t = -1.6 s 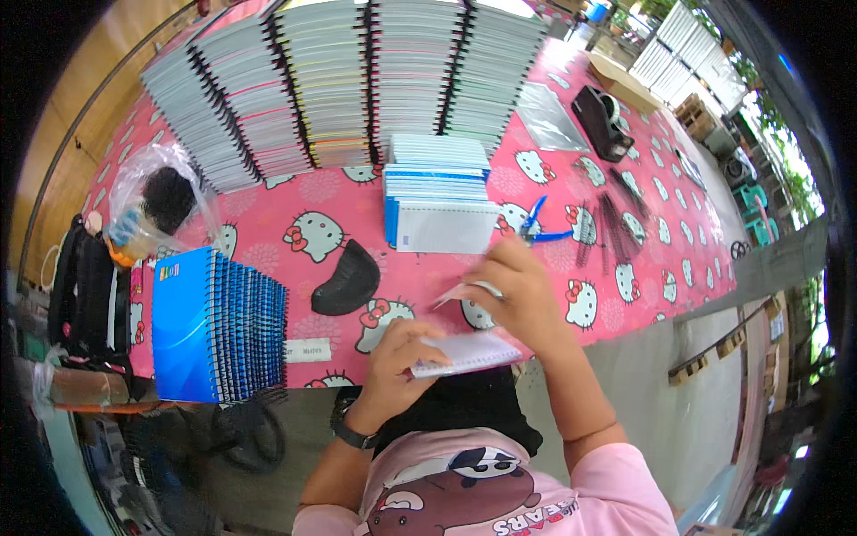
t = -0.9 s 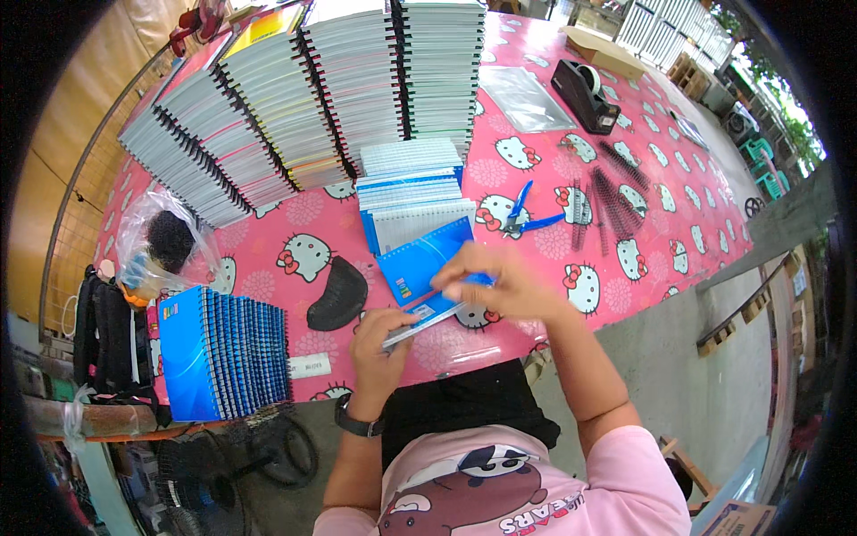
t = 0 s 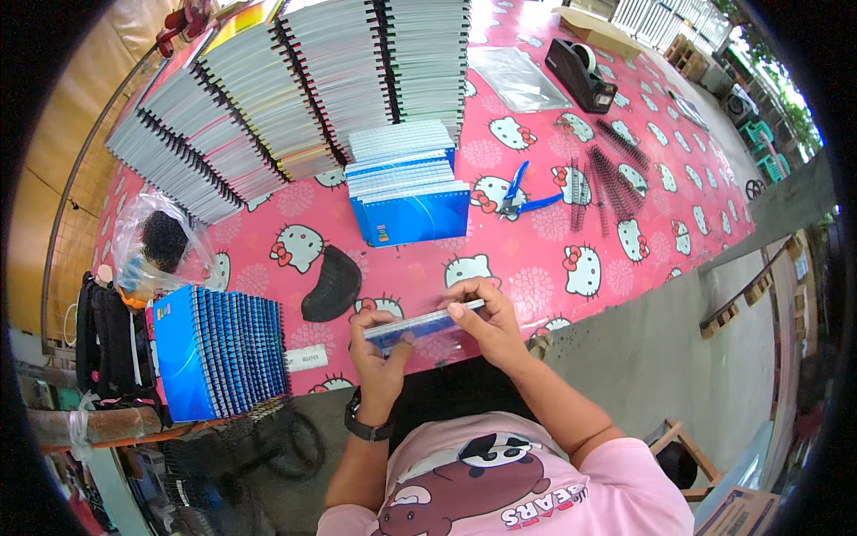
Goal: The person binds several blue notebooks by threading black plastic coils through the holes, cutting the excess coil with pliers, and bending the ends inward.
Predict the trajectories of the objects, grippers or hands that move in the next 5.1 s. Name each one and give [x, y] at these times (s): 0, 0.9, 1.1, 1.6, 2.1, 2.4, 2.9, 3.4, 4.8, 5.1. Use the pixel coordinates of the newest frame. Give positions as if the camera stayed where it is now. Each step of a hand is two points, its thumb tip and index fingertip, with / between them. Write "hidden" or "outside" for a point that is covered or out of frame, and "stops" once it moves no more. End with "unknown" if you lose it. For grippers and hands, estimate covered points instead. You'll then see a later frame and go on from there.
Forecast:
blue notebook: [423, 326] [414, 327] [410, 330] [411, 341] [412, 344] [419, 343] [414, 338] [415, 336] [439, 336] [442, 339]
black rubber pad: [332, 285] [332, 285] [332, 285] [332, 285] [332, 285] [332, 285] [333, 290] [494, 281] [439, 306] [443, 306]
black plastic coil: [597, 201] [602, 196] [623, 191] [496, 330] [490, 341] [488, 353] [468, 374] [471, 348] [436, 356] [433, 358]
left hand: [412, 336]/[386, 314] [429, 333]/[445, 316] [434, 335]/[441, 319] [438, 347]/[441, 331] [440, 348]/[444, 333] [470, 351]/[465, 332] [474, 349]/[473, 332] [454, 345]/[437, 328] [435, 343]/[403, 324] [437, 342]/[405, 325]
right hand: [449, 313]/[443, 293] [596, 185]/[602, 175] [608, 173]/[616, 160] [493, 333]/[478, 319] [492, 341]/[479, 328] [487, 337]/[467, 309] [345, 319]/[332, 257] [531, 286]/[490, 280] [483, 330]/[456, 310] [464, 326]/[443, 300]

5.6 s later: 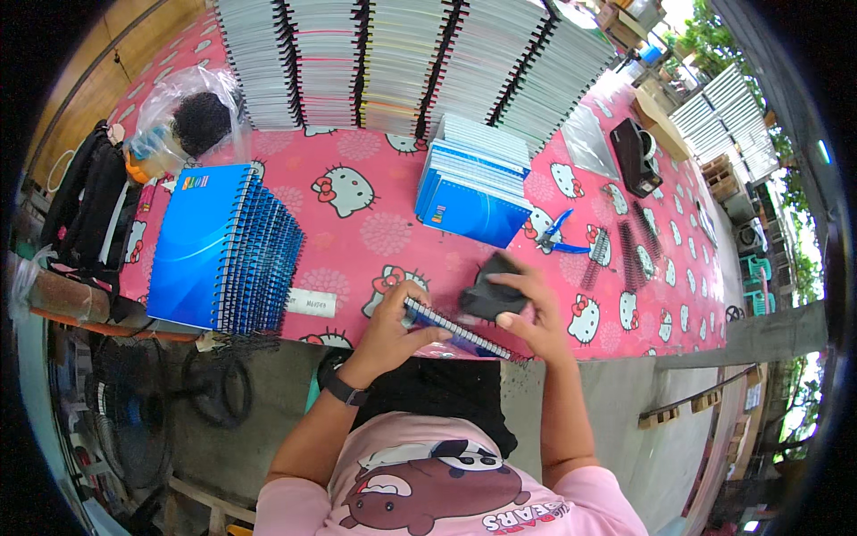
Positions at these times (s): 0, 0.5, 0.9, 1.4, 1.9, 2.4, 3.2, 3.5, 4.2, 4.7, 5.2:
blue notebook: [455, 332] [461, 338] [441, 352] [400, 354] [252, 360] [191, 228] [195, 243] [185, 240] stops
blue notebook: hidden hidden hidden hidden hidden hidden hidden [466, 210] [411, 293] [425, 297] [413, 299]
black rubber pad: [493, 289] [546, 296] stops
black plastic coil: [465, 334] [476, 337] [456, 350] [429, 354] [225, 302] [150, 239] [157, 237] [150, 241] [150, 241] hidden hidden
left hand: [445, 334]/[423, 307] [451, 338]/[441, 324] [434, 349]/[426, 333] [405, 356]/[394, 339] [227, 340]/[157, 271] [158, 272]/[157, 253] [139, 278]/[153, 240] [113, 375]/[97, 326] [392, 296]/[386, 271] [415, 304]/[425, 282] [427, 310]/[434, 301]
right hand: [495, 322]/[496, 281] [463, 353]/[469, 317] [437, 367]/[449, 341] [413, 371]/[418, 344] [253, 296]/[224, 209] [226, 166]/[230, 140] [233, 173]/[239, 160] [421, 195]/[426, 167] [450, 297]/[455, 276] [442, 278]/[440, 264] [596, 243]/[608, 237]

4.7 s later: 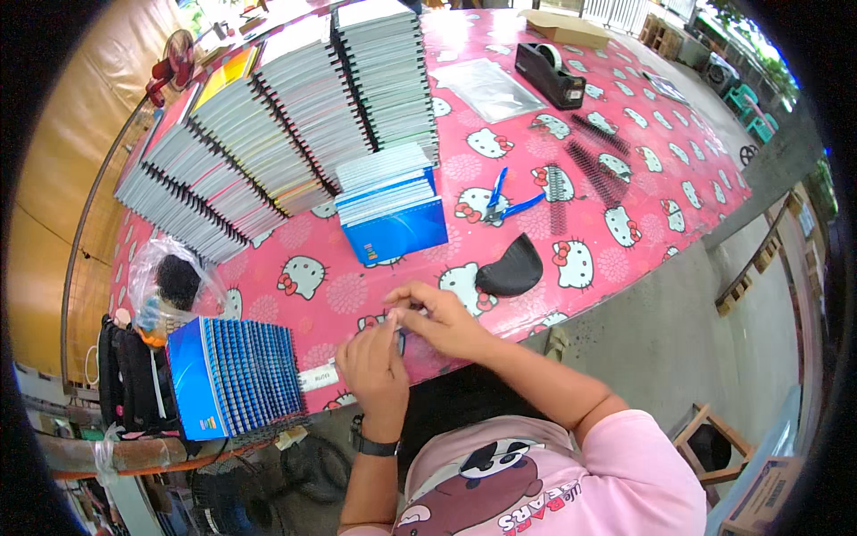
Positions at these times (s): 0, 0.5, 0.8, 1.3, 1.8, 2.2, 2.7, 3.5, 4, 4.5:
blue notebook: [394, 332] [384, 339] [397, 344] [397, 348] [398, 349] [404, 354] [400, 356] [410, 359] [405, 358] [424, 346]
black rubber pad: [512, 269] [512, 269] [512, 269] [512, 269] [512, 269] [512, 269] [508, 275] [452, 312] [432, 321] [413, 309]
black plastic coil: [554, 200] [551, 193] [557, 210] [475, 323] [472, 321] [476, 332] [485, 333] [485, 356] [459, 358] [459, 335]
left hand: [390, 341]/[385, 321] [402, 342]/[400, 333] [419, 343]/[418, 328] [421, 349]/[422, 334] [422, 352]/[422, 337] [431, 356]/[427, 338] [459, 361]/[443, 345] [431, 366]/[415, 349] [411, 361]/[366, 339] [412, 349]/[383, 337]
right hand: [398, 310]/[396, 297] [557, 180]/[566, 167] [550, 202]/[541, 187] [477, 330]/[464, 320] [475, 324]/[463, 316] [468, 340]/[451, 321] [503, 299]/[515, 245] [475, 342]/[454, 325] [447, 339]/[433, 326] [440, 318]/[419, 316]

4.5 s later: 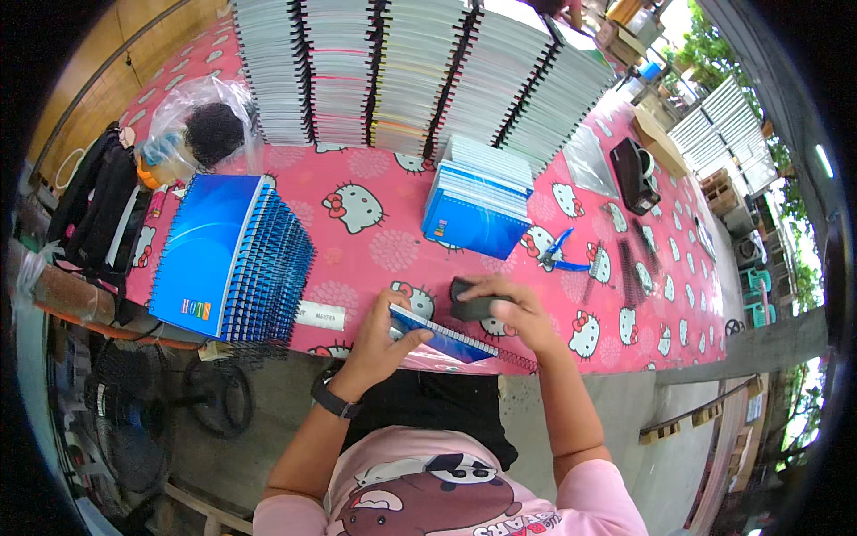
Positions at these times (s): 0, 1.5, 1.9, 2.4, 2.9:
blue notebook: [439, 336] [427, 351] [395, 379] [251, 296] [222, 249]
black rubber pad: [474, 300] [467, 283] stops
black plastic coil: [475, 343] [443, 346] [420, 361] [334, 281] [263, 259]
left hand: [427, 334]/[404, 308] [418, 351]/[413, 336] [397, 364]/[369, 337] [254, 370]/[187, 306] [141, 279]/[177, 239]
right hand: [499, 321]/[466, 309] [427, 359]/[434, 332] [402, 381]/[391, 357] [304, 189]/[296, 169] [261, 165]/[251, 173]

